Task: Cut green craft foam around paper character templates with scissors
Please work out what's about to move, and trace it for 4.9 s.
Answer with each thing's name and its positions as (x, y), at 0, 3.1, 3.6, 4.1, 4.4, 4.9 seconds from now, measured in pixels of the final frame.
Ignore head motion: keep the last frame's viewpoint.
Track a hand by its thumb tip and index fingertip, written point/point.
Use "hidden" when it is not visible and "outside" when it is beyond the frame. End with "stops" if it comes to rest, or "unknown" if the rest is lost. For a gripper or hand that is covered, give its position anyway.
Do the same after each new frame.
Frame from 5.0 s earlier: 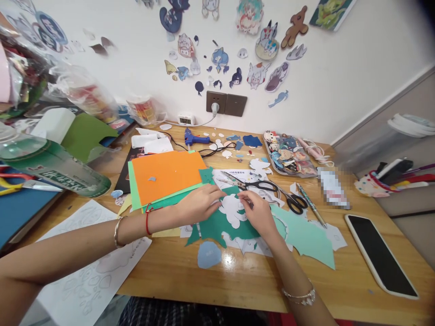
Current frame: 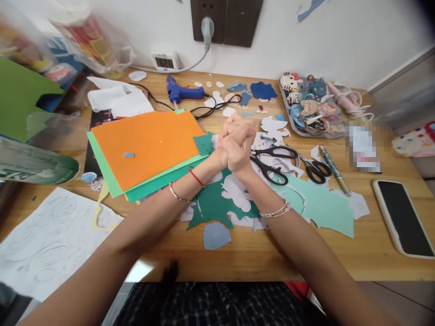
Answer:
white paper character template: (236, 191) (236, 191) (236, 191) (245, 187) (243, 194) (232, 205)

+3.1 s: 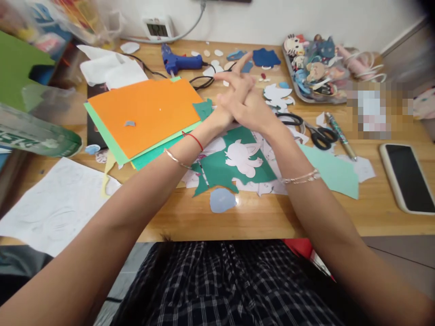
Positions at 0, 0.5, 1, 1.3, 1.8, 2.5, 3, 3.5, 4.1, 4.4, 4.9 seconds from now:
white paper character template: (243, 158) (243, 158) (250, 145) (249, 150) (236, 168) stops
roll of white double-sided tape: hidden hidden hidden (317, 132) (319, 132) (396, 122) outside (327, 123) (282, 163) (291, 162) (286, 157)
right hand: (221, 100)/(219, 76) (328, 121)/(324, 118) (299, 140)/(290, 140) (306, 138)/(302, 142) (346, 129)/(341, 135) (433, 113)/(421, 127) unknown

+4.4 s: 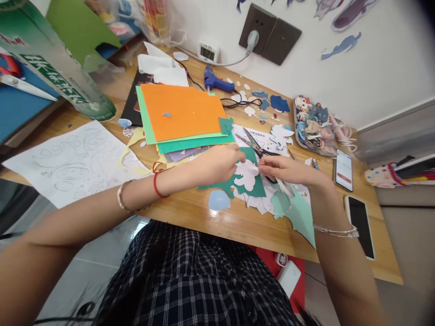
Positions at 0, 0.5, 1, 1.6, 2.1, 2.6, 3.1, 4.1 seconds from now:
roll of white double-sided tape: (282, 184) (280, 179) (276, 179) (277, 179) (277, 184) hidden hidden (276, 175)
left hand: (235, 165)/(243, 164) (227, 183)/(235, 178) (227, 183)/(232, 180) (232, 179)/(236, 173) (246, 177)/(244, 173) (246, 181)/(237, 185) (246, 186)/(243, 182) (246, 161)/(243, 156)
right hand: (258, 168)/(263, 175) (245, 166)/(257, 170) (244, 167)/(254, 171) (251, 167)/(260, 170) (255, 168)/(256, 169) (256, 168)/(257, 174) (268, 169)/(267, 171) (263, 162)/(264, 161)

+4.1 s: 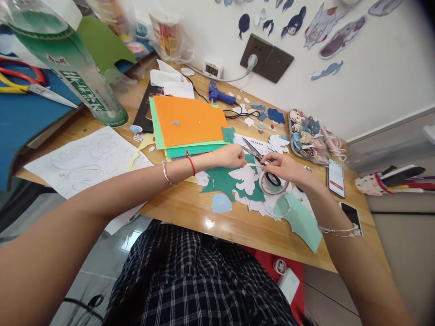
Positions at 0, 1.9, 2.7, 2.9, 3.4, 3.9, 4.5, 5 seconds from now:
white paper character template: (245, 178) (244, 179) (251, 175) (253, 176) (249, 175) (252, 176) (257, 179) (267, 178)
roll of white double-sided tape: (274, 180) hidden hidden hidden hidden hidden (289, 189) (301, 190)
left hand: (246, 167)/(244, 163) (252, 170)/(251, 164) (255, 166)/(257, 169) (256, 167)/(257, 171) (260, 167)/(258, 173) (264, 171)/(262, 173) (269, 172)/(267, 176) (283, 180)/(274, 186)
right hand: (262, 168)/(263, 167) (255, 173)/(256, 177) (263, 174)/(266, 176) (264, 171)/(270, 169) (266, 171)/(265, 172) (270, 174)/(269, 174) (276, 178)/(274, 178) (286, 181)/(287, 181)

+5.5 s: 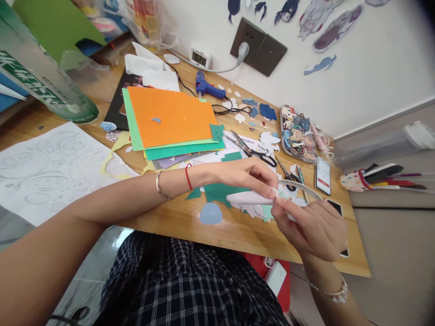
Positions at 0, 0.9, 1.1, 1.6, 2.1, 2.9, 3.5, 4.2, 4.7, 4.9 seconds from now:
white paper character template: (251, 197) (250, 197) (235, 189) (235, 195) stops
roll of white double-sided tape: (298, 197) (284, 217) (281, 222) (274, 233) (269, 242) (278, 252) (285, 217) (277, 204) (275, 201) (273, 204)
left hand: (277, 198)/(268, 203) (266, 182)/(254, 187) (249, 179)/(244, 177) (277, 192)/(269, 185) (296, 207)/(285, 214) (280, 191)/(268, 194) (245, 179)/(235, 179) (236, 181)/(235, 175) stops

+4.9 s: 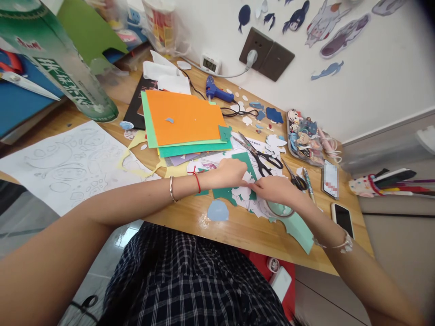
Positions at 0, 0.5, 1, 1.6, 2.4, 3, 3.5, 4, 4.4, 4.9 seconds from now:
white paper character template: (243, 190) (243, 188) (277, 158) (310, 7) hidden hidden hidden hidden hidden hidden
roll of white double-sided tape: (279, 204) (278, 204) (276, 204) hidden hidden (343, 158) (326, 171) (316, 181) (310, 177) (307, 167)
left hand: (243, 182)/(240, 176) (252, 180)/(252, 171) (274, 152)/(275, 150) (280, 106)/(278, 108) (336, 79)/(295, 113) (318, 60)/(297, 100) (286, 83)/(281, 110) (312, 106)/(295, 125) (307, 120)/(289, 134) (323, 104)/(300, 116)
right hand: (247, 185)/(259, 195) (255, 187)/(254, 186) (281, 171)/(281, 173) (284, 114)/(281, 116) (302, 115)/(311, 105) (391, 102)/(379, 100) (336, 113)/(321, 114) (304, 128)/(317, 138) (298, 127)/(313, 133) (308, 133)/(305, 139)

